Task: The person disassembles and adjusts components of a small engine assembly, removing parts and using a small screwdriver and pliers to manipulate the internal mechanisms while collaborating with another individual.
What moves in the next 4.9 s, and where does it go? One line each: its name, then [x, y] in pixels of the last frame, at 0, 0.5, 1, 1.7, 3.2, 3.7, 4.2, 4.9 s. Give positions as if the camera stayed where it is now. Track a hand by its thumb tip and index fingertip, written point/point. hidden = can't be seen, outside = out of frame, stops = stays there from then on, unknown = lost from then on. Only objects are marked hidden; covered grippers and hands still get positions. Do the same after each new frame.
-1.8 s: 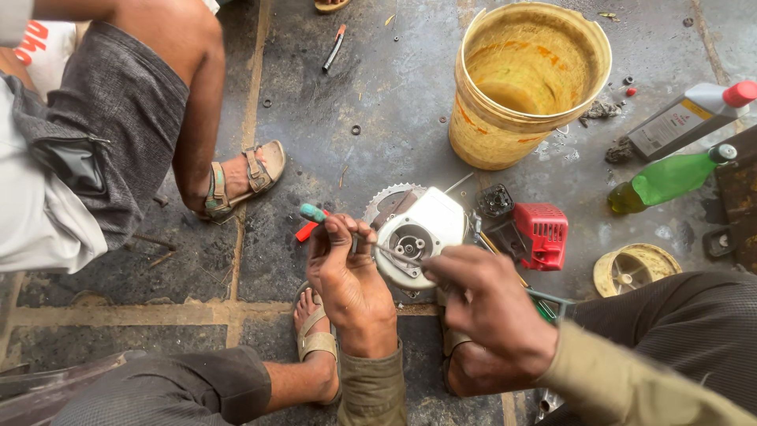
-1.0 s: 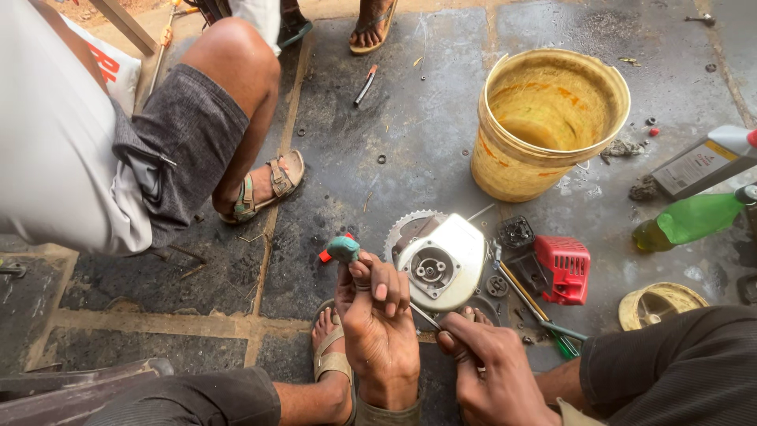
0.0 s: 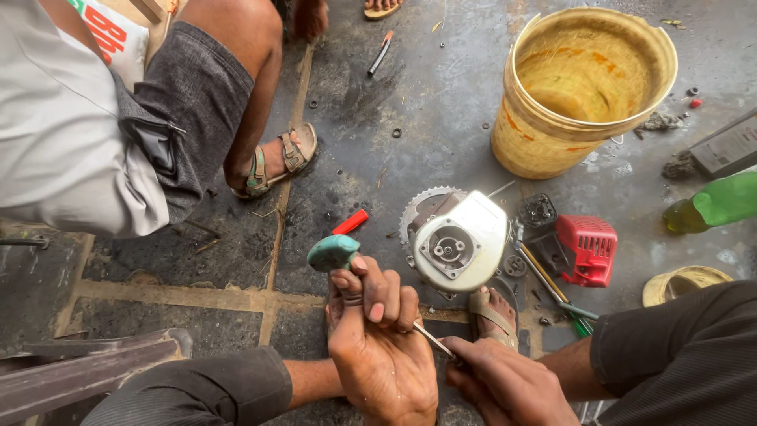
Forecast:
teal T-handle screwdriver: [335, 253] [362, 254] [348, 285] [331, 270] [337, 219] [398, 212] [551, 183] [564, 223]
small engine assembly with white cover: [458, 240] [458, 240] [458, 240] [458, 240] [458, 240] [458, 240] [458, 240] [471, 228]
left hand: [338, 273]/[359, 267] [372, 269]/[388, 277] [346, 299]/[376, 298] [349, 289]/[367, 289] [349, 242]/[356, 224] [422, 235]/[410, 221] [530, 212]/[512, 195] [490, 286]/[463, 203]
right hand: [452, 370]/[453, 336] [471, 373]/[467, 350] [459, 378]/[467, 362] [462, 376]/[468, 364] [579, 318]/[580, 310] [546, 293]/[549, 279] [549, 229]/[500, 177] [555, 233]/[549, 210]

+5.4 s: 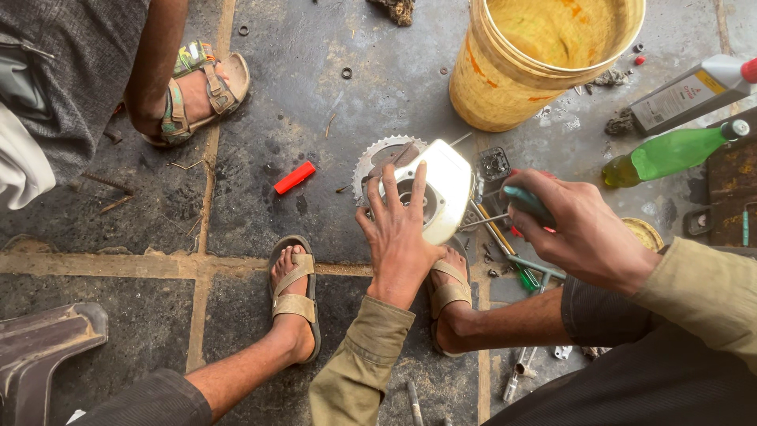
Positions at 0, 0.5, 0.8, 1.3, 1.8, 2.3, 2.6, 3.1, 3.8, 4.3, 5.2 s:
teal T-handle screwdriver: [524, 202] [521, 226] [493, 193] [488, 204] [485, 222] [482, 220] [482, 221] [464, 271] [507, 202] [494, 207] [486, 221]
small engine assembly with white cover: [428, 193] [427, 191] [429, 191] [430, 195] [428, 195] [428, 192] [428, 189] [452, 209] [419, 183] stops
left hand: [445, 255]/[419, 162] [444, 253]/[415, 157] [436, 247]/[419, 155] [437, 250]/[437, 159] [434, 251]/[441, 159] [437, 254]/[452, 166] [436, 250]/[457, 168] [431, 248]/[494, 199] [426, 250]/[446, 165] [433, 244]/[446, 162] [484, 235]/[474, 221]
right hand: [516, 214]/[509, 184] [515, 239]/[514, 226] [484, 209]/[499, 194] [489, 199]/[498, 183] [497, 214]/[502, 203] [493, 211]/[498, 210] [492, 212]/[494, 214] [476, 319]/[479, 301] [517, 249]/[468, 238] [506, 229]/[461, 207] [584, 168]/[560, 159]

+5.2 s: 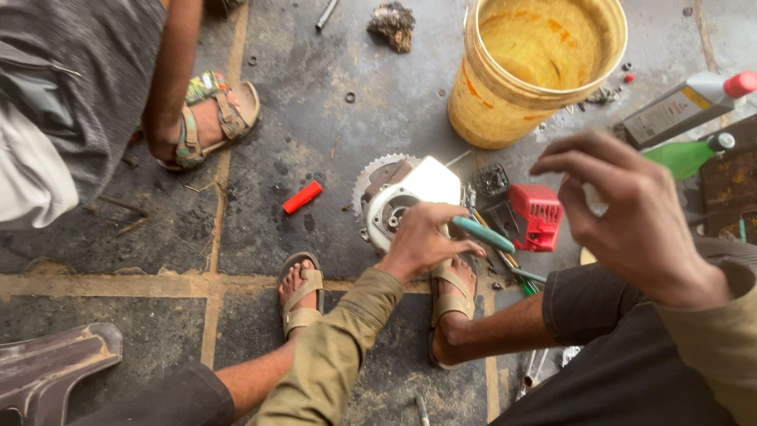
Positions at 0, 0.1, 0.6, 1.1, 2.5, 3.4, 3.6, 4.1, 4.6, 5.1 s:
teal T-handle screwdriver: [481, 233] [489, 228] [488, 222] [500, 213] [500, 215] [499, 220] [493, 223] [484, 222] [489, 221] [453, 206]
left hand: [480, 247]/[470, 233] [477, 250]/[474, 223] [487, 249]/[474, 229] [486, 242]/[478, 230] [476, 239]/[478, 228] [468, 241]/[479, 233] [477, 249]/[467, 234] [470, 242]/[478, 235] [475, 246]/[463, 229] [463, 250]/[476, 217]
right hand: [564, 179]/[541, 172] [563, 189]/[539, 175] [560, 200]/[542, 181] [552, 202]/[540, 187] [493, 234]/[482, 192] [506, 241]/[483, 234] [531, 204]/[506, 190] [498, 243]/[486, 212] [481, 261]/[476, 185] [493, 241]/[458, 203]

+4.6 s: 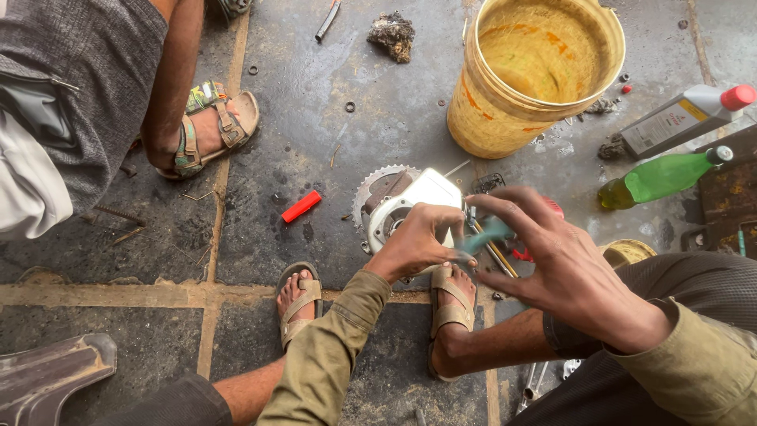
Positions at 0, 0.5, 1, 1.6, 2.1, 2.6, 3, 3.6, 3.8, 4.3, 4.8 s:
teal T-handle screwdriver: [485, 237] [450, 222] [492, 202] [750, 124] [736, 117] [688, 141] [672, 129] [651, 167] [644, 177] [593, 209] [618, 229]
left hand: [472, 262]/[460, 245] [460, 265]/[473, 233] [461, 248]/[459, 240] [517, 218]/[547, 211] [570, 243]/[581, 226] [519, 233]/[534, 215] [501, 217]/[514, 201] [454, 228]/[466, 209] [446, 239]/[462, 224] [431, 270]/[441, 256] [439, 283]/[439, 269]
right hand: [478, 276]/[472, 200] [489, 257]/[454, 218] [513, 238]/[489, 204] outside/[720, 157] outside/[748, 114] [713, 133]/[699, 108] [696, 122]/[679, 102] [623, 150]/[616, 141] [636, 141]/[622, 149] [552, 182]/[553, 209] [572, 184]/[571, 215]

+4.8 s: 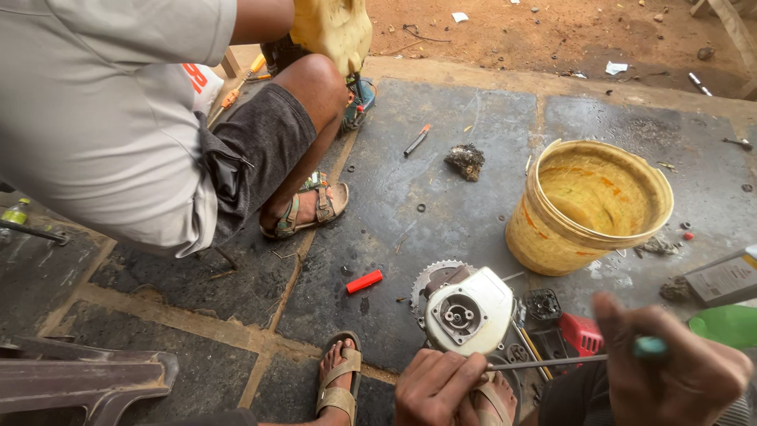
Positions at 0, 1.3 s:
teal T-handle screwdriver: [647, 349] [613, 380]
left hand: [477, 373]/[479, 360] [490, 408]/[491, 389]
right hand: [599, 300]/[602, 329] [574, 325]/[602, 370]

